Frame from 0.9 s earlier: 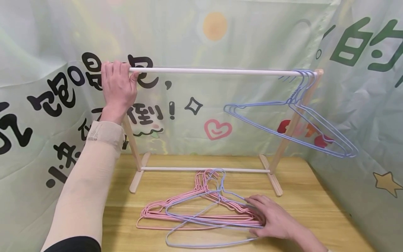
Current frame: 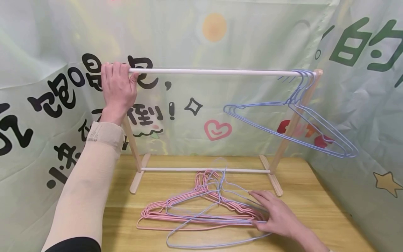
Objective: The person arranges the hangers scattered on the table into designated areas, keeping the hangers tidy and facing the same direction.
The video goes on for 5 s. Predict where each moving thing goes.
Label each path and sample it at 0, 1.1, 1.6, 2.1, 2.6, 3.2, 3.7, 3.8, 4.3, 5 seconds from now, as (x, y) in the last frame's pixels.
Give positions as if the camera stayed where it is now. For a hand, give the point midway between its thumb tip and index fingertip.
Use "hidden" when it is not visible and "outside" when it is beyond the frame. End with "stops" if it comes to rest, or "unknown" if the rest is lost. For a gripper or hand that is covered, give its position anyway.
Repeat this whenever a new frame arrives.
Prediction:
blue wire hanger: (220, 202) (235, 169) (248, 148) (261, 130) (272, 121) (276, 123) (277, 124) stops
right hand: (254, 209) (268, 185) (282, 168) (295, 151) (304, 140) stops

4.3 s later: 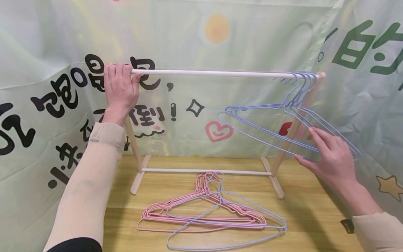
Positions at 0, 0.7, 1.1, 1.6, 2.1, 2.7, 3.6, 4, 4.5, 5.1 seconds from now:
right hand: (308, 145) (308, 143) (310, 143) (308, 147) (288, 164) (262, 190) (250, 213) stops

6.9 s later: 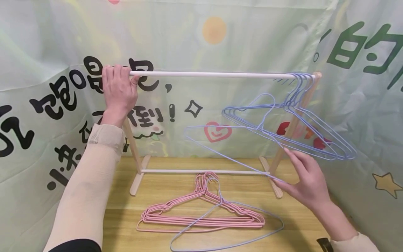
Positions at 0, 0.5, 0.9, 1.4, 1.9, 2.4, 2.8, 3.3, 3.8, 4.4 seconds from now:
blue wire hanger: (249, 147) (268, 127) (276, 121) (280, 120) (277, 121) (273, 126) stops
right hand: (285, 166) (300, 147) (307, 138) (309, 134) (305, 135) (303, 138) (302, 138) (307, 139) (304, 142) (278, 168)

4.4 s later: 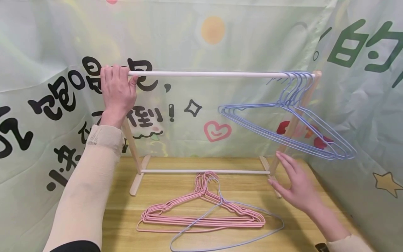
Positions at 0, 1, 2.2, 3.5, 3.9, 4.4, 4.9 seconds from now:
blue wire hanger: (224, 227) (224, 227) (224, 226) (223, 225) (221, 222) (221, 207) (229, 186)
right hand: (278, 168) (256, 212) (254, 223) (255, 222) (254, 220) (256, 210) (263, 194)

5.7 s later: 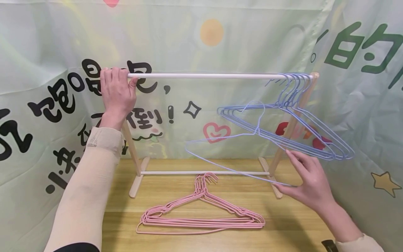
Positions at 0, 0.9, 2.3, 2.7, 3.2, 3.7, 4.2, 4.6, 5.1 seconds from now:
blue wire hanger: (251, 154) (269, 122) (269, 127) stops
right hand: (286, 169) (300, 139) (296, 140) (299, 136) (325, 96) (321, 84) (315, 92) stops

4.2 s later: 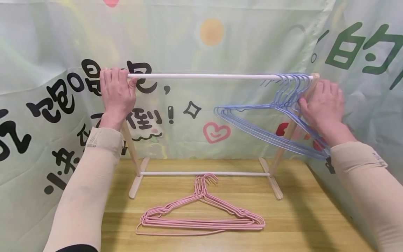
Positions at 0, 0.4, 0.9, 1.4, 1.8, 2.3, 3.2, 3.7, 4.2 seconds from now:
left hand: (133, 76) (133, 75) (132, 75) (154, 129) (175, 171) (183, 208) (182, 219) stops

